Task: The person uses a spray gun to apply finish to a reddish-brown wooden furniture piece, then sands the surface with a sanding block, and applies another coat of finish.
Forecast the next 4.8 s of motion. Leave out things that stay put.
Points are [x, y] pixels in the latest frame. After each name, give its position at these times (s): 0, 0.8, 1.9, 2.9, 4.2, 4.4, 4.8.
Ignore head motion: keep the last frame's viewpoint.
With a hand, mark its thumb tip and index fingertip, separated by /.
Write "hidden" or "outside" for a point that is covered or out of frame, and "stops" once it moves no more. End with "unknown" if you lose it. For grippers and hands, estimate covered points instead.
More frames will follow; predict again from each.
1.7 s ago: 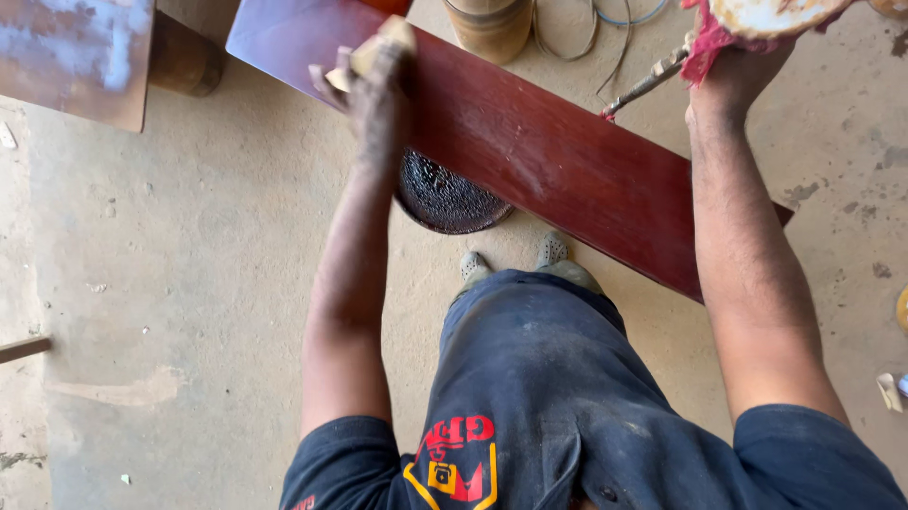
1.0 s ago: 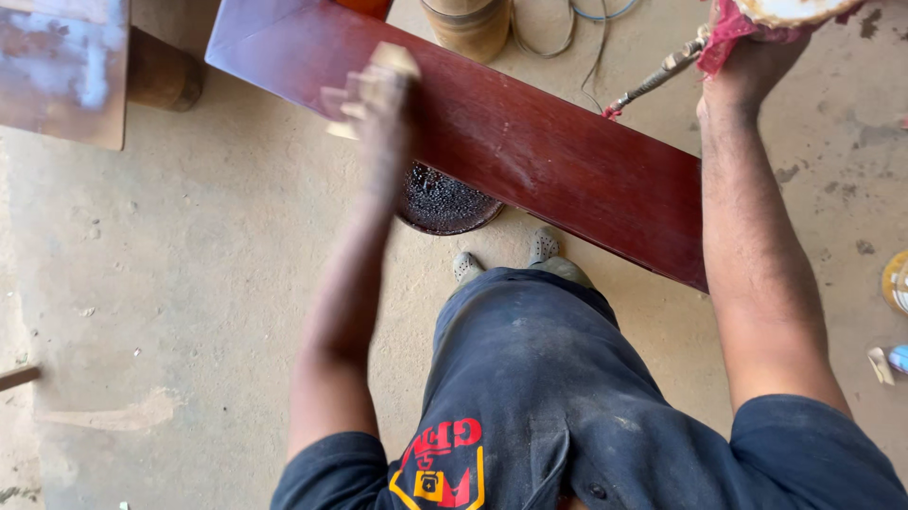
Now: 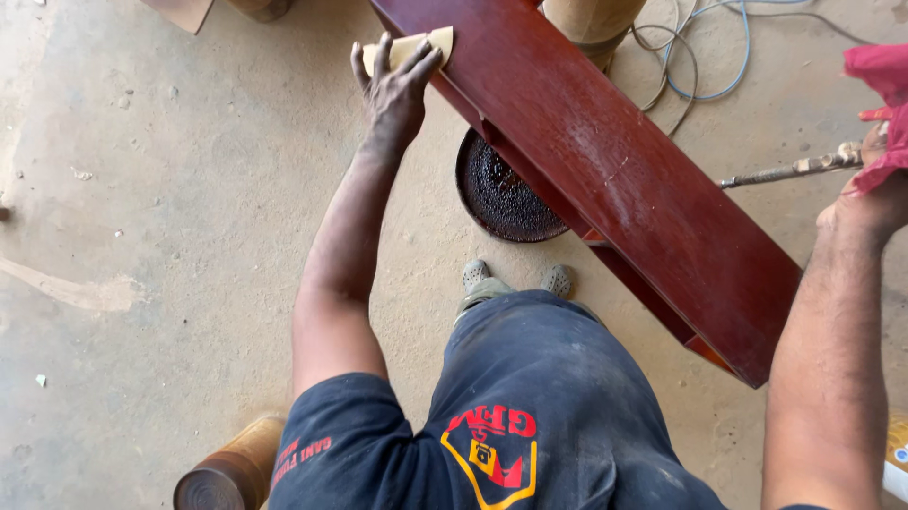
yellow folded sandpaper disc: [409, 50] [468, 101] [445, 99] [428, 92] [387, 57] [399, 58] [448, 86]
spray gun with white cup and red cloth: [882, 113] [881, 95] [688, 25] [674, 44] [673, 44] [671, 39] [667, 39]
long air hose with red tape: [738, 181] [718, 156] [590, 70] stops
left hand: [458, 64]/[452, 45] [452, 120]/[471, 96] [464, 109]/[476, 74] [414, 74]/[444, 55] [405, 78]/[446, 56] [406, 69]/[435, 49] [448, 81]/[474, 69]
right hand: [886, 125]/[888, 102] [898, 70]/outside [677, 1]/outside [663, 23]/[727, 2] [656, 18]/outside [655, 17]/outside [650, 11]/outside

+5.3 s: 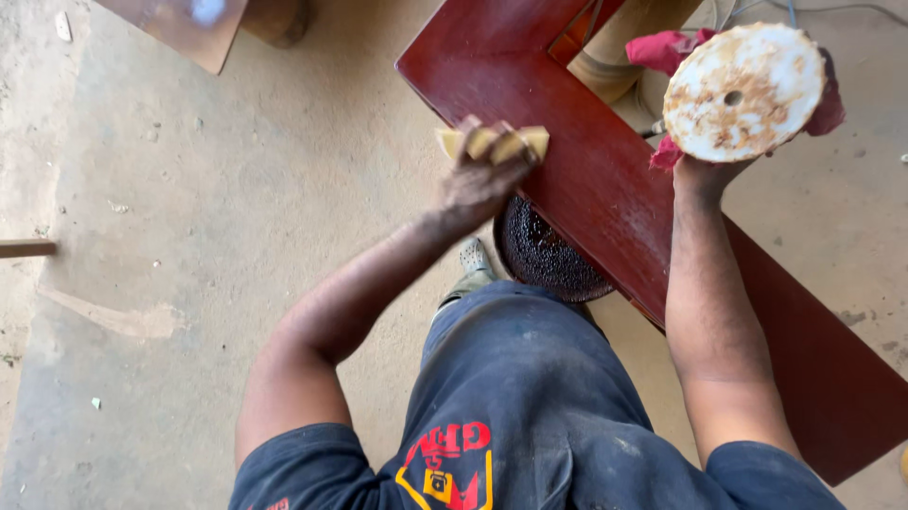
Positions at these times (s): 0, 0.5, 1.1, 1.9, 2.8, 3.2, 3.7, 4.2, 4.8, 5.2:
yellow folded sandpaper disc: [494, 143] [497, 147] [451, 97] [436, 117] [345, 115] [382, 85] [433, 102] [459, 119] [451, 115] [473, 137]
left hand: [465, 101]/[503, 76] [475, 130]/[502, 103] [482, 123]/[503, 86] [465, 142]/[474, 106] [376, 122]/[374, 120] [367, 98]/[348, 57] [431, 116]/[421, 95] [473, 128]/[504, 99] [476, 134]/[510, 118] [474, 134]/[522, 118]

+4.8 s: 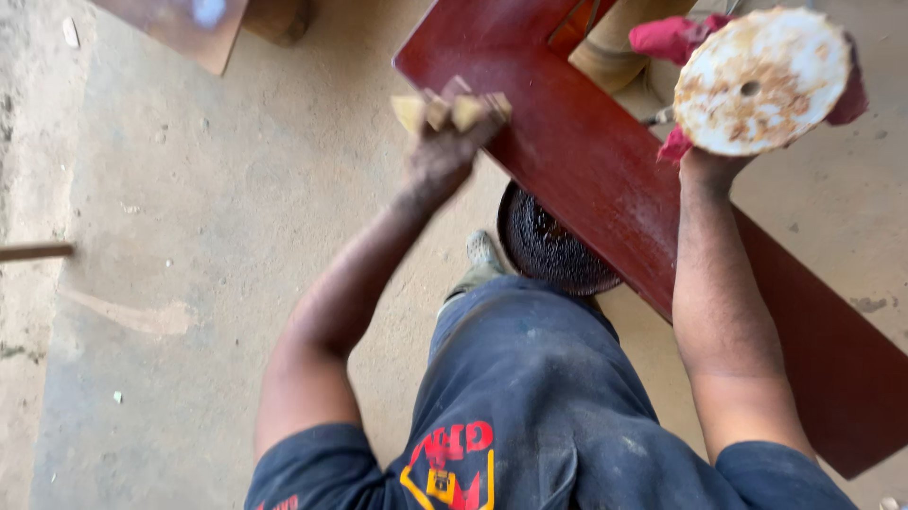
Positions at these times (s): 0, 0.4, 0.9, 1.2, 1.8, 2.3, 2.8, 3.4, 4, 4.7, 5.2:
yellow folded sandpaper disc: [451, 111] [475, 133] [457, 108] [447, 105] [436, 97] [430, 118] [329, 142] [459, 219] stops
spray gun with white cup and red cloth: hidden hidden [750, 90] [751, 92] [751, 89] [753, 91] [757, 91] [826, 83] outside outside outside
long air hose with red tape: hidden hidden [657, 118] [655, 119] [655, 119] [657, 120] [658, 119] [667, 118] [774, 146] [846, 174] [890, 213]
left hand: [476, 130]/[510, 112] [475, 130]/[522, 112] [484, 133]/[519, 115] [477, 127]/[527, 106] [479, 120]/[514, 93] [447, 125]/[486, 94] [349, 125]/[348, 79] [607, 279]/[629, 226] [675, 293]/[711, 258] [760, 410]/[814, 390] [831, 508]/[837, 453]

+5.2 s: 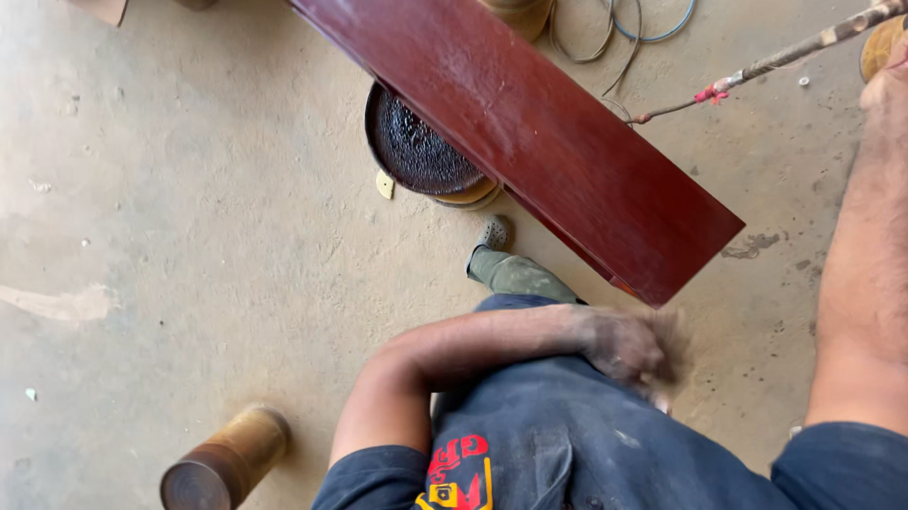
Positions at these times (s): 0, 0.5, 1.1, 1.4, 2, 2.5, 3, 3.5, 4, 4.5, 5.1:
spray gun with white cup and red cloth: outside outside outside outside outside outside [702, 111] [647, 155] [614, 137] [655, 134] [639, 105]
long air hose with red tape: [709, 93] [747, 125] [801, 148] [815, 85] outside [690, 135] [744, 37] outside outside outside outside
left hand: [664, 359]/[675, 316] [645, 198]/[589, 143] [893, 163]/[825, 92] [863, 60]/[821, 37] outside outside [736, 34]/[715, 47] [652, 81]/[631, 95] [620, 89]/[602, 102] [649, 69]/[629, 76] [651, 48]/[628, 51]
right hand: [846, 13]/outside outside outside outside outside outside outside outside outside outside outside

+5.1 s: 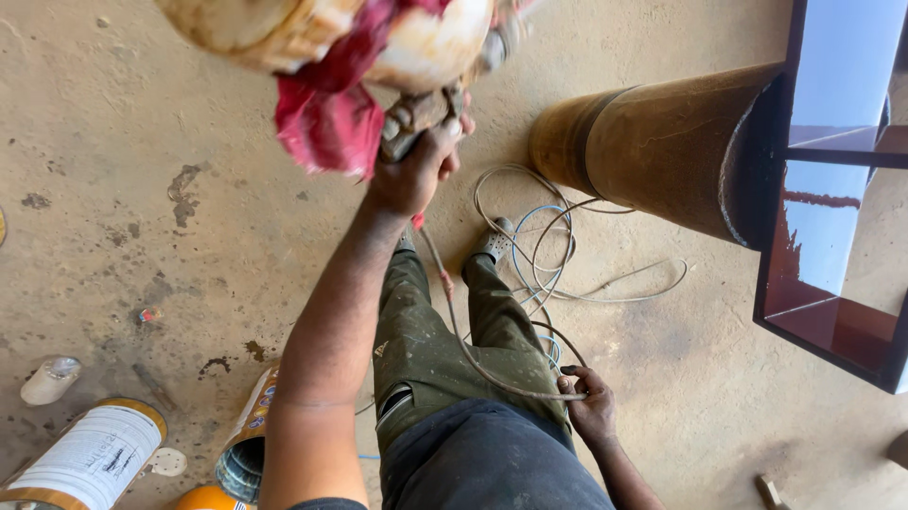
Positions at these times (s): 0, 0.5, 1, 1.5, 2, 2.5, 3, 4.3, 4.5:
spray gun with white cup and red cloth: [390, 60] outside outside outside outside outside outside outside outside
long air hose with red tape: [463, 344] [442, 335] [456, 321] [474, 320] [460, 325] [457, 318] [462, 321] [464, 332] [448, 335]
left hand: [449, 126]/[467, 103] [481, 101]/[476, 85] outside outside outside outside outside [485, 100]/[465, 90] [368, 115]/[353, 93]
right hand: [560, 378]/[566, 373] [561, 361]/[566, 356] [586, 317]/[590, 307] [604, 310]/[606, 302] [607, 304]/[610, 294] [602, 299]/[606, 291] [597, 297]/[601, 288] [605, 292]/[608, 283] [606, 286]/[609, 277]

